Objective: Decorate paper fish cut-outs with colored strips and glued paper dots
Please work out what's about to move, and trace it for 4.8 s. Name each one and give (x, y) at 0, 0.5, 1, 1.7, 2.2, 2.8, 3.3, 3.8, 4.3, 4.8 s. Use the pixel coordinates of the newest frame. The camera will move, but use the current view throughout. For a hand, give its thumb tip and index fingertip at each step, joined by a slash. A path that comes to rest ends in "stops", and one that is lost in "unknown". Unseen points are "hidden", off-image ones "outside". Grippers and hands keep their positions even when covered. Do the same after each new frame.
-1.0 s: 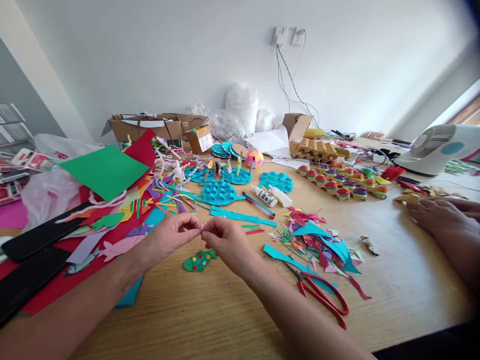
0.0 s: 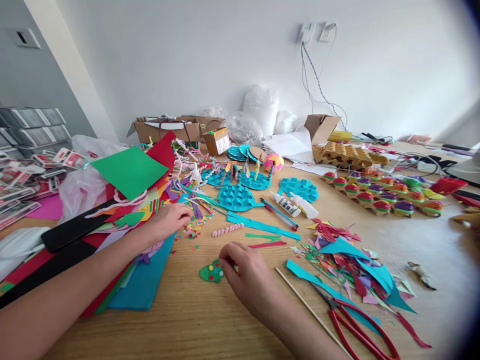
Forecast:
red paper scrap: hidden hidden hidden hidden hidden hidden hidden hidden (290, 317) (271, 289)
long turquoise paper strip: (327, 291) (327, 291) (327, 291) (327, 291) (327, 291) (327, 291) (327, 291) (327, 291) (327, 291) (329, 277)
left hand: (190, 218)/(190, 223) (191, 234)/(195, 238) (183, 220)/(186, 225) (167, 237)/(185, 231) (198, 244)/(208, 240) (235, 262)/(241, 267) (238, 276)/(246, 283) (269, 273)/(278, 262) (281, 309)/(280, 320) (266, 287)/(255, 283)
right hand: (224, 260)/(219, 267) (228, 257)/(225, 265) (228, 259)/(225, 267) (230, 256)/(227, 263) (283, 305)/(279, 307) (372, 337)/(359, 329) (361, 282)/(361, 283) (369, 292)/(363, 298) (360, 324)/(354, 324) (363, 317)/(368, 328)

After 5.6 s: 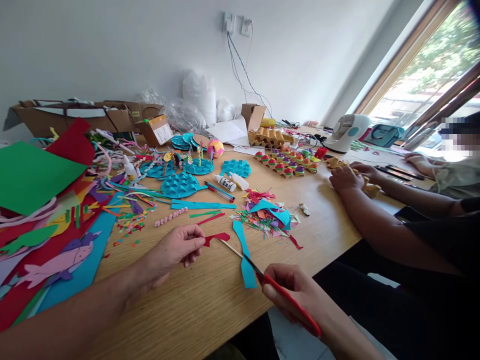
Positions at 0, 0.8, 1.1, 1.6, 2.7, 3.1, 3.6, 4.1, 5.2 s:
red-handled scissors: (281, 295) (246, 249) (242, 247) (251, 245) (247, 293) (246, 292) (266, 281) (232, 253) (229, 277)
red paper scrap: (217, 238) (212, 234) (201, 224) (173, 201) (229, 249) (225, 253) (225, 253) (216, 262) (217, 232)
long turquoise paper strip: (245, 254) (246, 262) (246, 262) (255, 253) (264, 238) stops
left hand: (209, 240)/(202, 244) (207, 239)/(197, 242) (194, 232)/(186, 235) (165, 208)/(160, 208) (224, 254)/(216, 260) (225, 254)/(217, 262) (223, 251)/(217, 258) (218, 263)/(213, 267) (215, 234)/(214, 230)
right hand: (258, 282)/(271, 294) (247, 242)/(253, 245) (244, 238)/(247, 240) (251, 238)/(252, 238) (234, 280)/(251, 302) (230, 284)/(251, 306) (242, 276)/(254, 285) (231, 254)/(233, 259) (220, 265)/(229, 276)

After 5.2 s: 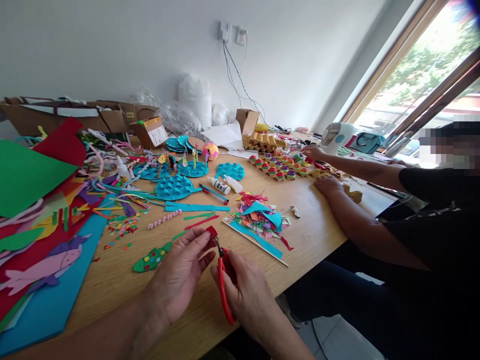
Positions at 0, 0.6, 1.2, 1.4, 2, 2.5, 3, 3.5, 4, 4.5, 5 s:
red-handled scissors: (223, 278) (223, 275) (226, 284) (227, 287) (229, 289) (230, 291) (228, 292) (227, 295) (228, 294) stops
red paper scrap: (211, 233) (213, 237) (213, 244) (214, 245) (214, 246) (214, 249) (209, 251) (207, 252) (207, 252) (211, 254) (213, 257)
left hand: (209, 235)/(209, 231) (216, 237)/(214, 235) (215, 243)/(215, 244) (216, 245)/(216, 248) (216, 247)/(219, 250) (218, 254)/(216, 258) (212, 257)/(212, 258) (210, 257)/(208, 258) (208, 254)/(205, 255) (213, 260)/(210, 262) (214, 262)/(211, 263)
right hand: (214, 265)/(223, 276) (214, 261)/(225, 275) (216, 271)/(227, 287) (217, 273)/(229, 290) (218, 275)/(231, 294) (218, 277)/(231, 294) (217, 281)/(233, 297) (215, 284)/(232, 302) (216, 284)/(235, 300) (217, 285)/(233, 303) (218, 287)/(236, 305)

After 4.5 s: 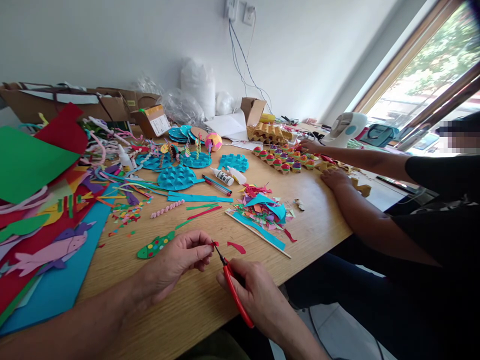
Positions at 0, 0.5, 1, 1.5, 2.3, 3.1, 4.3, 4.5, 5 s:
red-handled scissors: (231, 284) (232, 285) (236, 258) (225, 245) (227, 240) (224, 271) (228, 279) (233, 277) (254, 252)
red paper scrap: (214, 244) (215, 247) (212, 253) (213, 251) (213, 249) (211, 233) (212, 241) (206, 241) (199, 241)
left hand: (216, 250)/(213, 251) (216, 252)/(213, 253) (217, 257)/(213, 260) (217, 256)/(215, 259) (220, 252)/(215, 256) (213, 235)/(211, 238) (212, 243)/(211, 245) (210, 242)/(207, 246) (201, 241)/(196, 244)
right hand: (220, 274)/(235, 291) (220, 276)/(238, 293) (224, 266)/(230, 265) (216, 251)/(219, 251) (218, 247)/(217, 245) (216, 260)/(223, 274) (219, 270)/(235, 283) (220, 269)/(233, 281) (253, 248)/(261, 254)

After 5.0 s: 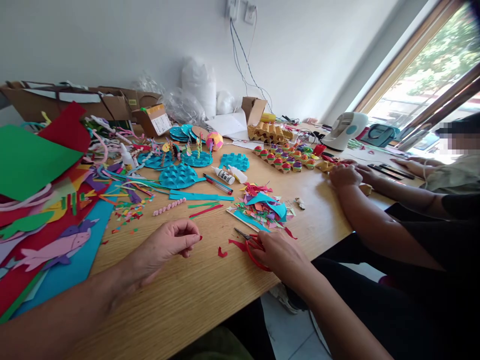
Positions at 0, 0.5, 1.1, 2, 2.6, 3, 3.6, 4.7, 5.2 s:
red-handled scissors: (254, 250) (255, 239) stops
red paper scrap: (201, 238) (198, 240) (188, 238) (168, 234) (163, 237) stops
left hand: (203, 237)/(198, 241) (204, 239)/(196, 245) (193, 239)/(190, 244) (136, 257)/(147, 260) stops
right hand: (254, 245)/(261, 252) (207, 240)/(204, 243) (197, 239)/(195, 247) (174, 234)/(169, 238) (168, 236)/(165, 240) (170, 236)/(168, 238) (168, 233)/(165, 237) stops

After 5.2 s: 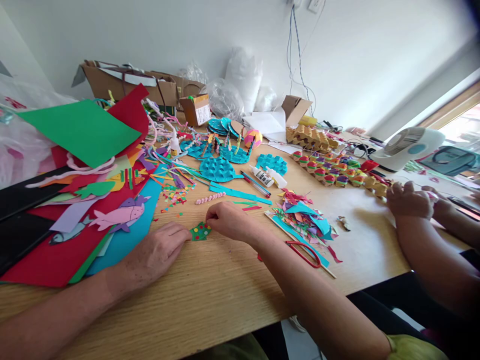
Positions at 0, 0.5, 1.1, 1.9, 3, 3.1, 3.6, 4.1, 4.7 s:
left hand: (184, 239)/(192, 245) (183, 239)/(192, 242) (182, 231)/(186, 232) (187, 206)/(191, 206) (170, 194)/(171, 196) (170, 194)/(170, 196) (178, 191)/(174, 193) (207, 216)/(202, 220) (209, 219)/(205, 221)
right hand: (212, 223)/(207, 226) (221, 214)/(215, 220) (287, 261)/(283, 267) (265, 256)/(257, 254) (241, 279)/(234, 284) (241, 280)/(235, 287) (248, 268)/(241, 274) (230, 222)/(225, 225) (213, 220)/(207, 224)

